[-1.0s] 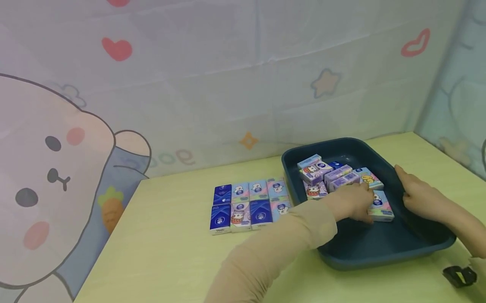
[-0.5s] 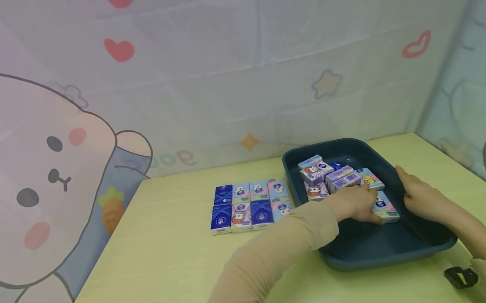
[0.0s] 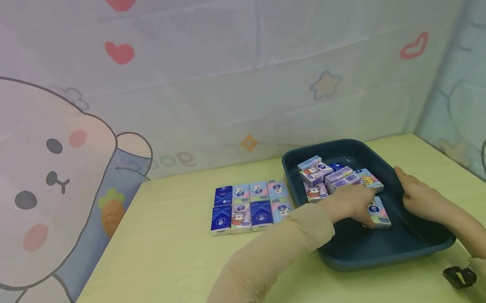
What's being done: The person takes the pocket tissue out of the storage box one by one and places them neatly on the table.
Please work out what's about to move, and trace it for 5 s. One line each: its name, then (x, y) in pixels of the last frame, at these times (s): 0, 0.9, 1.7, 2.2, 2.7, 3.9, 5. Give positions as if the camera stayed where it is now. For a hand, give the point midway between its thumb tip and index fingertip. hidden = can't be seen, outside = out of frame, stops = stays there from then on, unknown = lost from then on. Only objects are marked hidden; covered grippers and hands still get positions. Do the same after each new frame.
light blue pastel tissue pack: (377, 213) (336, 184) (293, 215) (288, 229) (289, 237) stops
left hand: (366, 209) (324, 185) (284, 212) (281, 223) (280, 231) (279, 234) (292, 208)

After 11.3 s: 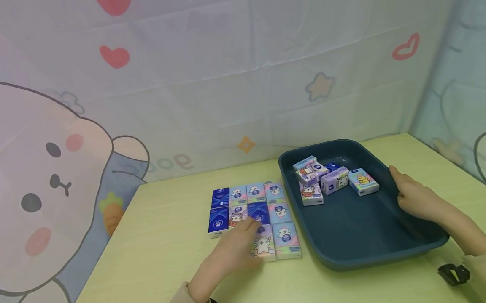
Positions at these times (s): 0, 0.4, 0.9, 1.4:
left hand: (260, 235) (267, 228) (298, 199) unknown

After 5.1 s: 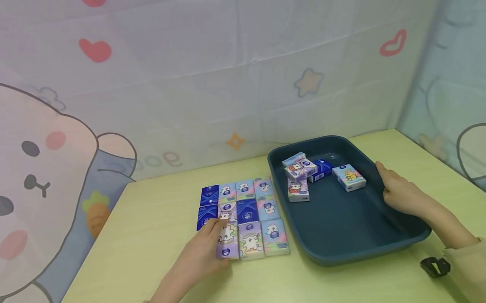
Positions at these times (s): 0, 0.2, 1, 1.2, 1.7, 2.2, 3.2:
left hand: (226, 234) (228, 234) (229, 236) (229, 236) (230, 237) (243, 219) unknown

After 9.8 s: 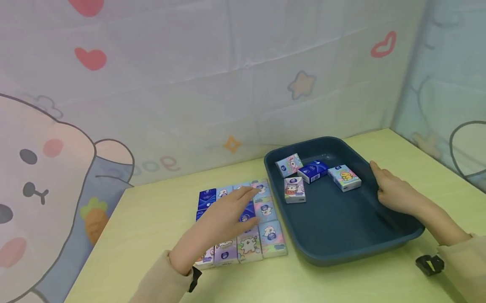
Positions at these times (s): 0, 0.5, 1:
left hand: (257, 201) (284, 183) unknown

